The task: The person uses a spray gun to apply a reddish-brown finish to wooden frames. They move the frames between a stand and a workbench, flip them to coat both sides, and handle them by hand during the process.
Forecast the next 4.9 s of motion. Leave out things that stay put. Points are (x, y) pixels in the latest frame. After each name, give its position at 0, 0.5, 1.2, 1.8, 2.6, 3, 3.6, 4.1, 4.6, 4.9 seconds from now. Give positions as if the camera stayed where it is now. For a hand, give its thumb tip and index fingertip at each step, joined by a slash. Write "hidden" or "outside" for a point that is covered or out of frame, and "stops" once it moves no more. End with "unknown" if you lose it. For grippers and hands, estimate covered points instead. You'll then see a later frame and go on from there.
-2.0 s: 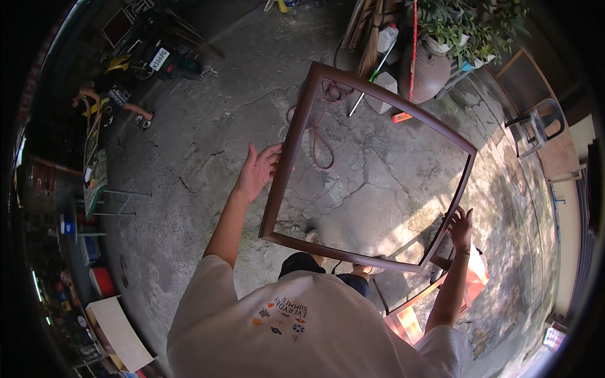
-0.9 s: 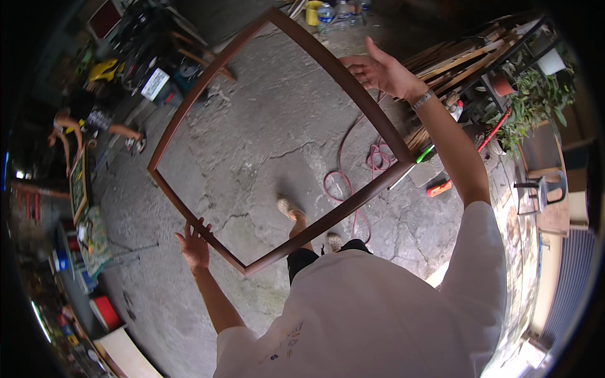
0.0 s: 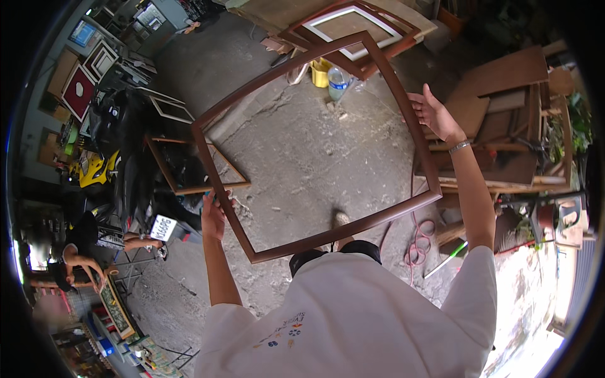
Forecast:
large brown wooden frame: (314, 146) (253, 40) outside outside outside (289, 3) (287, 7) (294, 7) stops
left hand: (203, 197)/(218, 187) (178, 100)/(191, 98) (199, 31)/(207, 33) (237, 17)/(244, 20) (246, 27)/(245, 29) (254, 11)/(257, 10) (255, 14)/(256, 15) (248, 23)/(257, 17) (251, 25)/(258, 23) (262, 36)/(275, 31)
right hand: (427, 85)/(402, 98) outside/(309, 12) outside outside outside/(262, 2) (261, 33)/(259, 38) (271, 32)/(276, 33) (252, 52)/(253, 57) (242, 69)/(245, 76) (240, 76)/(243, 82)

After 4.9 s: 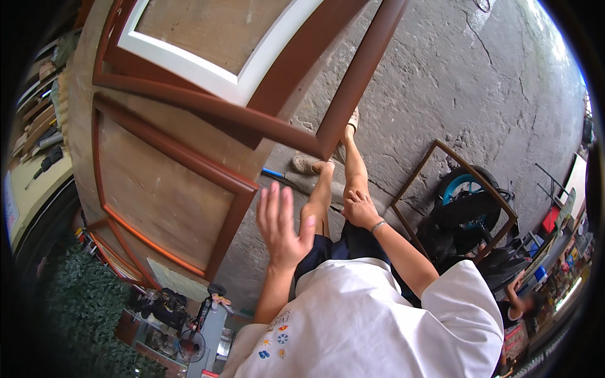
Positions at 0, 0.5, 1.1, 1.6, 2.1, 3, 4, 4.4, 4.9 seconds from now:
left hand: (310, 216)/(286, 191) (385, 129)/(361, 73) outside (393, 88)/(388, 34) (355, 190)/(350, 182) (334, 190)/(338, 203) (324, 205)/(330, 209) (319, 198)/(323, 207) (295, 225)/(300, 229)
right hand: (342, 213)/(348, 203) (369, 181)/(371, 177) (383, 167)/(383, 167) (379, 160)/(378, 162) (373, 174)/(375, 171) (382, 177)/(384, 167) (377, 214)/(380, 198) (379, 201)/(378, 188) (369, 194)/(370, 178)

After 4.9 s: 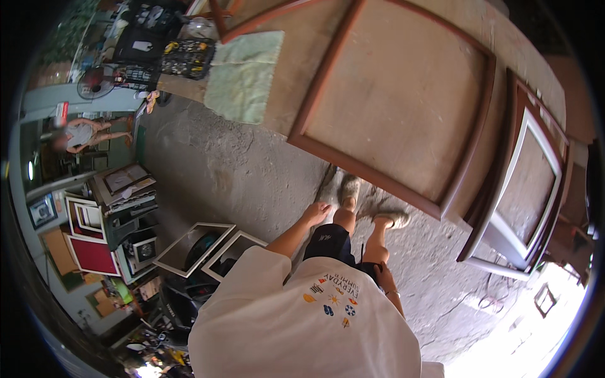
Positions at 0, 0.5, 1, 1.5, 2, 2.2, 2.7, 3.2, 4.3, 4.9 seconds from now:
smaller brown wooden frame: (260, 11) (260, 11) (260, 11) (260, 11) (260, 11) (260, 11) (260, 11) (260, 11) outside (456, 15)
left hand: (333, 209)/(325, 212) (309, 209)/(310, 213) (283, 228)/(283, 225) (265, 97)/(267, 91) (277, 89)/(278, 81) (278, 91)/(280, 84) (281, 104)/(284, 86) (271, 94)/(274, 88) (198, 22)/(212, 27) (271, 24)/(287, 48)
right hand: (374, 265)/(381, 261) (383, 243)/(387, 239) (383, 242)/(385, 245) (356, 233)/(359, 240) (327, 230)/(329, 241) (308, 232)/(318, 244) (240, 53)/(252, 29) (283, 31)/(295, 11) outside (418, 308)/(399, 261)

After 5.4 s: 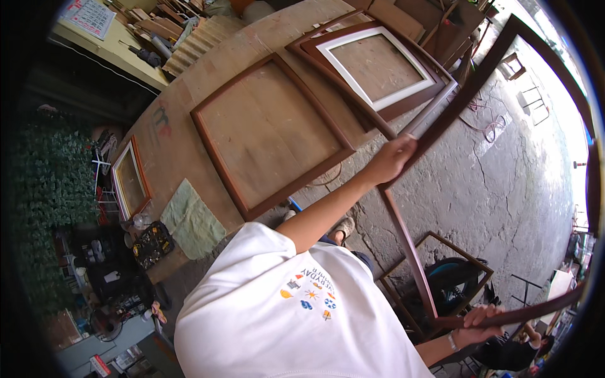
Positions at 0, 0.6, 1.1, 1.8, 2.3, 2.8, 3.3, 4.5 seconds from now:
smaller brown wooden frame: (496, 184) (479, 241) (449, 234) (552, 152) (568, 149) (558, 127) (562, 104) (536, 78)
left hand: (411, 145)/(416, 147) (394, 208)/(388, 209) (414, 195)/(407, 196) (494, 138)/(490, 145) (536, 124)/(537, 135) (547, 109)/(546, 112) (566, 100)/(563, 99) (522, 72)/(520, 74)
right hand: (500, 332)/(496, 310) (479, 267)/(469, 274) (459, 255)/(446, 265) (554, 190)/(546, 194) (577, 182)/(571, 179) (558, 159)/(555, 161) (553, 131)/(552, 133) (542, 96)/(543, 99)

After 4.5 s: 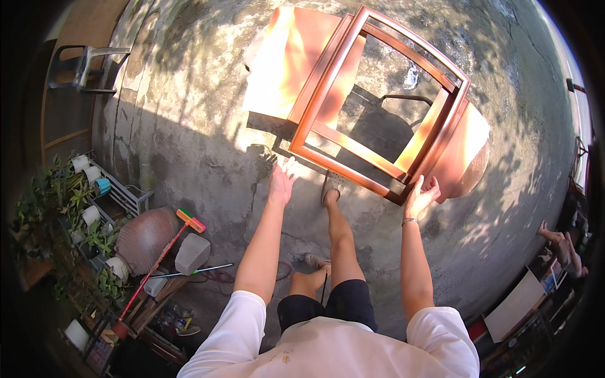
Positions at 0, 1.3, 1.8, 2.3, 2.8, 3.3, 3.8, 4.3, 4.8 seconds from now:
smaller brown wooden frame: (383, 104) hidden (389, 117) stops
metal spray gun with cup: hidden hidden (109, 315) (112, 315) (110, 317) (141, 353) outside outside outside
red air hose: (227, 275) (227, 275) (227, 275) (227, 275) (164, 337) (172, 358) outside outside outside
left hand: (278, 161)/(285, 159) (238, 341)/(241, 336) (172, 332)/(172, 330) (121, 314)/(118, 313) (120, 317)/(120, 313) (152, 351)/(154, 349) outside outside outside
right hand: (419, 175)/(430, 176) (234, 290)/(238, 287) (189, 305)/(193, 301) (242, 349)/(248, 348) (220, 348)/(224, 347) (180, 355)/(182, 353) outside outside outside

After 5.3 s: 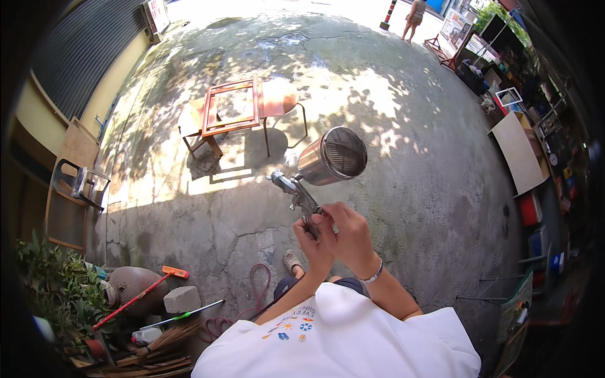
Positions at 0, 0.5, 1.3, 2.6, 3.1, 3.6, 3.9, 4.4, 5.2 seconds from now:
metal spray gun with cup: (314, 176) (324, 76) (318, 20) (292, 39) (285, 75) (279, 78) (274, 59) (271, 52) (260, 80)
red air hose: (253, 298) (274, 191) (329, 88) (292, 91) (295, 121) (299, 123) (289, 106) (285, 104) (279, 127)
left hand: (325, 219)/(313, 219) (307, 133)/(312, 117) (330, 113)/(328, 126) (286, 131)/(286, 134) (276, 159)/(278, 162) (279, 163)/(281, 166) (282, 144)/(285, 147) (280, 143)/(282, 146) (259, 167)/(262, 172)
right hand: (319, 217)/(326, 209) (307, 112)/(305, 101) (320, 36)/(316, 43) (292, 46)/(294, 50) (296, 90)/(298, 90) (291, 93)/(293, 94) (277, 67)/(281, 70) (276, 59)/(279, 62) (274, 91)/(279, 92)

